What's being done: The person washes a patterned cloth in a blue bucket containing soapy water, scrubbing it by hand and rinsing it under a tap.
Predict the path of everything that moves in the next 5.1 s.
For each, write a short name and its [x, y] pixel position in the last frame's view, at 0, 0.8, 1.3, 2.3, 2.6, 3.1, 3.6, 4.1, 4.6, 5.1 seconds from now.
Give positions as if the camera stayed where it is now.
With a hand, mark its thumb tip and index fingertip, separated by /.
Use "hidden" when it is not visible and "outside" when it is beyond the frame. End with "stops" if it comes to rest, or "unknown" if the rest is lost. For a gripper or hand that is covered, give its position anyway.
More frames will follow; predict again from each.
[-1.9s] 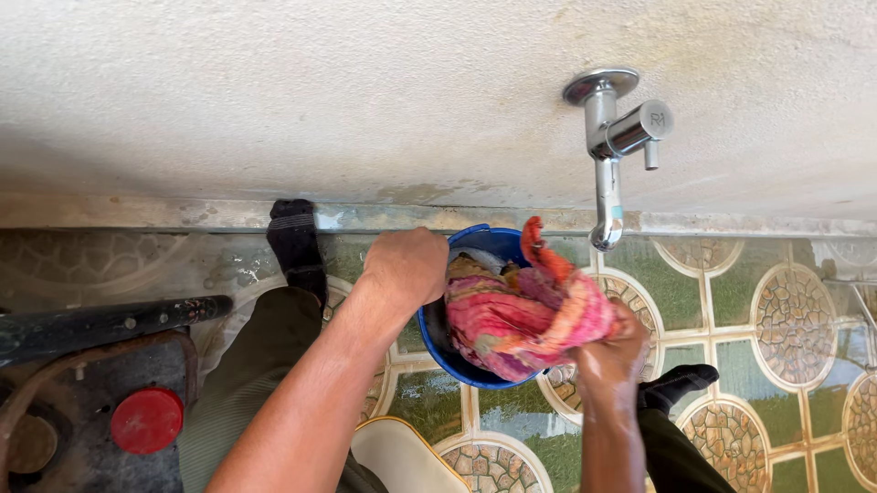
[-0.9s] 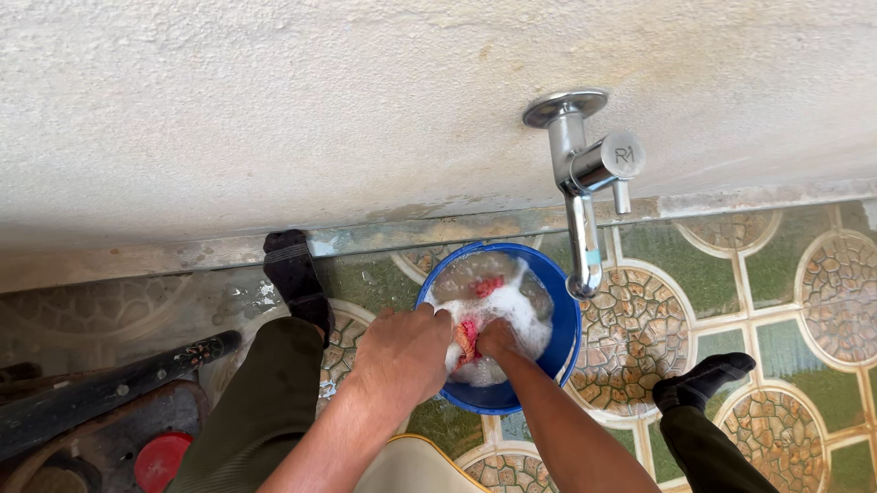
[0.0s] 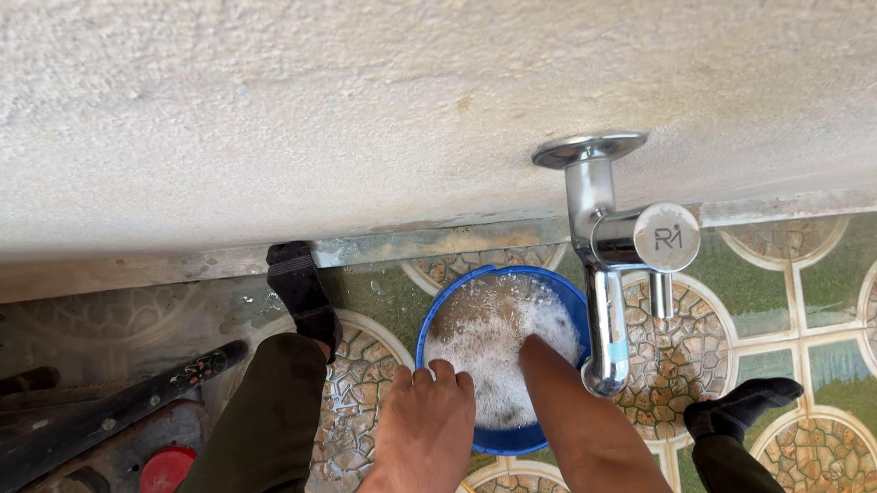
pink patterned cloth: [480, 339] [486, 348] [526, 367] [603, 407] [508, 372] [481, 351] [476, 336] [466, 324] [473, 322] [482, 320]
left hand: [447, 419]/[442, 392] [443, 349]/[443, 343] [441, 341]/[445, 329] [407, 332]/[418, 277] [392, 326]/[401, 270] [388, 334]/[396, 295] [400, 343]/[400, 324] [393, 367]/[396, 343] [401, 380]/[405, 352] [411, 367]/[413, 344]
right hand: [490, 332]/[491, 323] [516, 359]/[518, 353] [571, 389]/[565, 372] [709, 417]/[711, 403] [560, 390]/[555, 359] [515, 375]/[514, 348] [487, 325]/[498, 311] [469, 319]/[475, 303] [477, 316]/[482, 299] [477, 319]/[481, 301]

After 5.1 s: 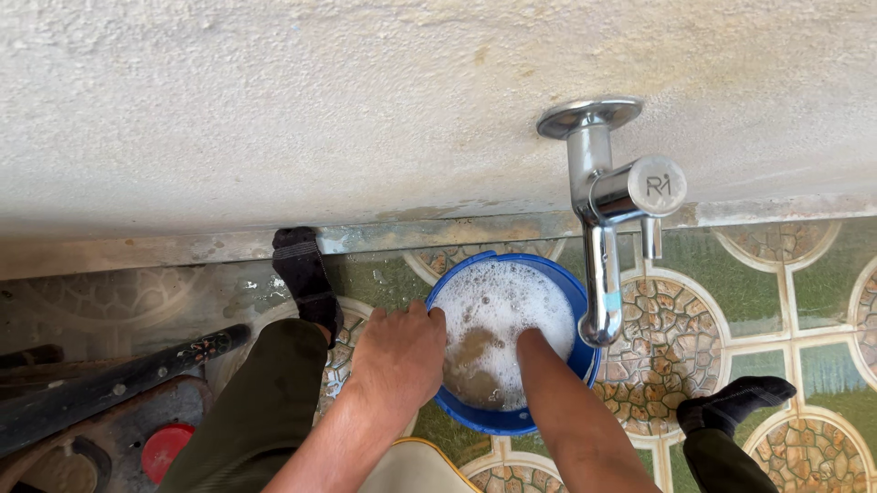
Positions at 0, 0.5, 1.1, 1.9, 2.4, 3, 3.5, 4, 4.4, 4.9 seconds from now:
pink patterned cloth: [486, 318] [495, 315] [489, 319] [539, 360] [590, 390] [635, 426] [638, 406] [533, 346] [508, 327] [480, 317]
left hand: [419, 354]/[422, 332] [438, 355]/[440, 333] [435, 343]/[438, 317] [422, 352]/[424, 293] [402, 310]/[404, 279] [386, 312]/[398, 276] [394, 302]/[402, 277] [392, 306]/[402, 278] [384, 314]/[391, 285] [373, 325]/[380, 296]
right hand: [480, 318]/[485, 300] [486, 341]/[491, 314] [481, 338]/[492, 309] [572, 394]/[607, 349] [652, 433]/[709, 380] outside/[795, 428] [744, 481]/[796, 412] [583, 365]/[612, 328] [527, 340]/[556, 316] [476, 340]/[503, 308]

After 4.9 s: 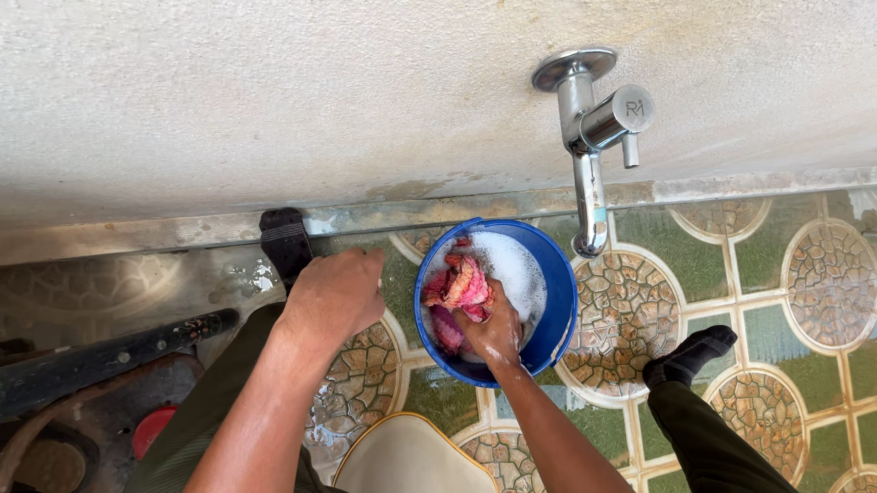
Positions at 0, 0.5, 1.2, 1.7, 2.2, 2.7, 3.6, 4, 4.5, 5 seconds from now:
pink patterned cloth: [458, 292] [458, 281] hidden hidden hidden hidden [503, 316] [542, 321] [559, 321] [568, 325]
left hand: [361, 294]/[366, 269] [355, 305]/[361, 278] [342, 316]/[350, 290] [362, 328]/[364, 295] [360, 325]/[361, 302] [391, 288]/[390, 270] [402, 275]/[406, 262] [403, 272]/[407, 258] [421, 264]/[430, 240] [412, 266]/[424, 245]
right hand: [455, 313]/[479, 283] [456, 303]/[478, 286] [451, 304]/[459, 292] [464, 301]/[470, 290] [466, 290]/[471, 279] [474, 274]/[478, 265] [529, 341]/[549, 309] [584, 350]/[610, 321] [605, 351]/[637, 314] [614, 356]/[647, 320]

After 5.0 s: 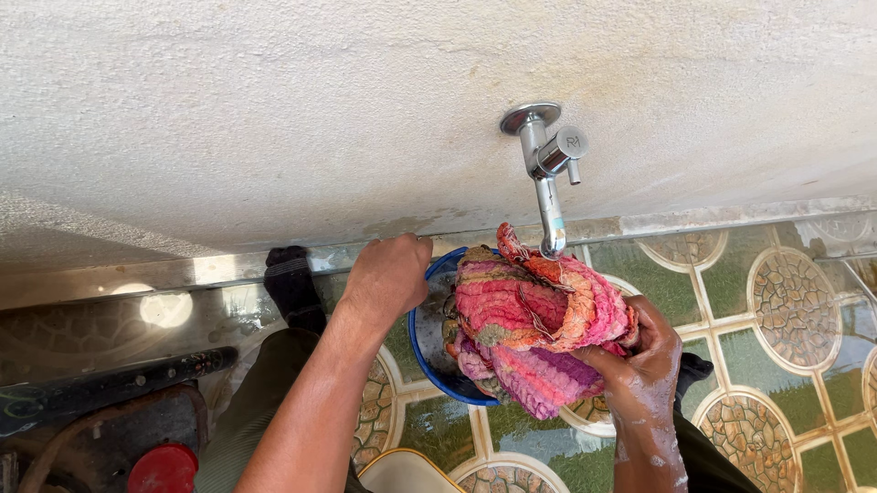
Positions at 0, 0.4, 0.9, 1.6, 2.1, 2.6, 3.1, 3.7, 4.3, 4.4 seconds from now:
pink patterned cloth: [536, 320] [542, 320] [482, 326] [463, 323] [445, 322] hidden hidden [436, 312] [490, 334] [501, 337]
left hand: [405, 282]/[414, 265] [402, 280]/[410, 266] [403, 278]/[412, 266] [429, 336]/[455, 286] [431, 354]/[432, 308] [408, 364]/[402, 337] [404, 359]/[402, 340] [425, 322]/[443, 296] [464, 346]/[497, 307] [463, 352]/[501, 304]
right hand: [574, 343]/[597, 310] [579, 343]/[605, 311] [503, 341]/[518, 318] [450, 333]/[474, 306] [429, 331]/[441, 330] [417, 352]/[425, 346] [418, 360]/[422, 348] [446, 342]/[455, 309] [502, 343]/[518, 313] [509, 342]/[532, 313]

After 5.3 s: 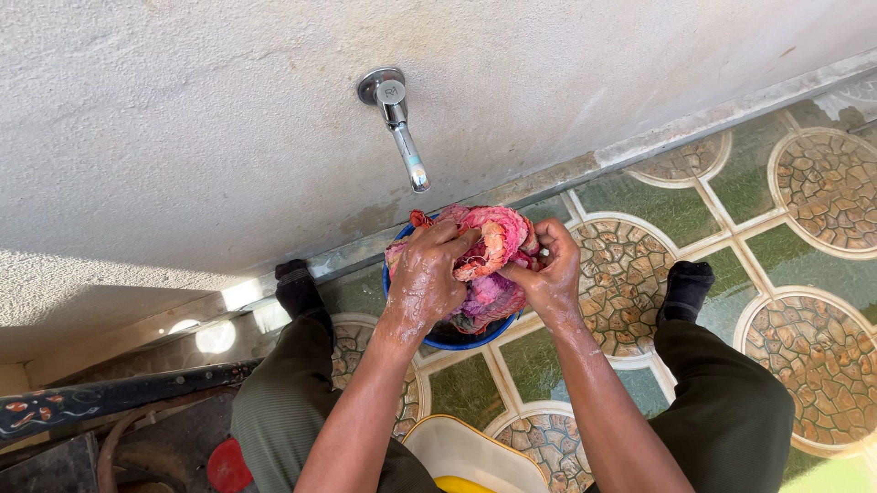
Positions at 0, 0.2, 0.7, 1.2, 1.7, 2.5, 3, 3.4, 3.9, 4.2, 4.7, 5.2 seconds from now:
pink patterned cloth: [482, 262] [473, 264] [457, 281] [454, 288] [451, 293] hidden hidden [447, 288] [451, 287] [469, 274] [490, 258] [490, 260]
left hand: [449, 279]/[477, 232] [440, 279]/[466, 234] [436, 294]/[457, 262] [450, 309]/[446, 257] [439, 320]/[438, 296] [434, 339]/[434, 317] [433, 332]/[434, 308] [436, 312]/[441, 277] [439, 307]/[449, 264] [457, 290]/[469, 246] [472, 286]/[488, 222] [468, 284]/[488, 224]
right hand: [497, 262]/[523, 242] [486, 266]/[509, 245] [471, 288]/[487, 269] [465, 316]/[472, 253] [458, 325]/[468, 275] [455, 337]/[461, 321] [462, 326]/[465, 321] [461, 319]/[473, 277] [469, 303]/[476, 248] [486, 293]/[502, 229] [506, 282]/[533, 199] [507, 281]/[532, 200]

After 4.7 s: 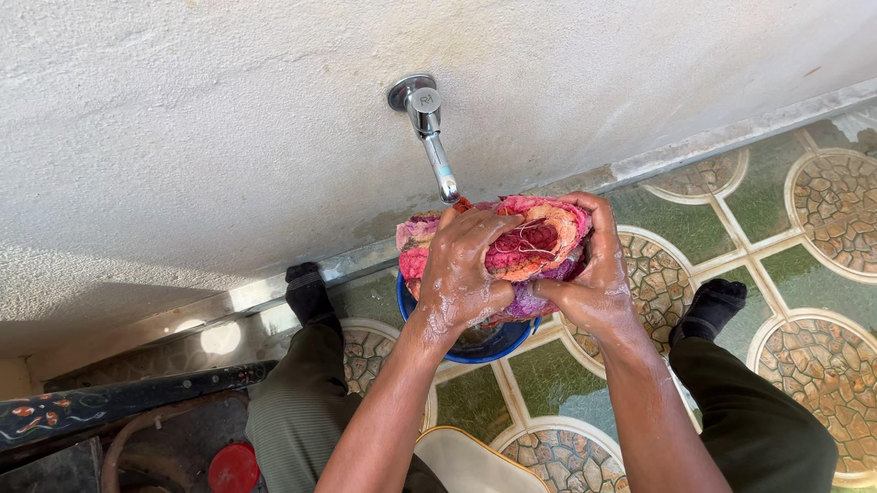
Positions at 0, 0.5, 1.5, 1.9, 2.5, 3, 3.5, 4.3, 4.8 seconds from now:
pink patterned cloth: [514, 256] [514, 258] [461, 286] [461, 292] hidden hidden hidden [473, 292] [485, 272]
left hand: [496, 283]/[514, 220] [492, 282]/[512, 223] [451, 301]/[458, 259] [452, 320]/[457, 264] [455, 348]/[458, 313] [446, 350]/[448, 320] [446, 328]/[446, 300] [476, 301]/[468, 270] [483, 277]/[483, 235]
right hand: [530, 281]/[558, 198] [530, 280]/[557, 200] [475, 308]/[482, 258] [465, 322]/[483, 270] [471, 353]/[470, 314] [467, 354]/[464, 318] [472, 346]/[471, 307] [474, 314]/[497, 257] [492, 332]/[523, 230]

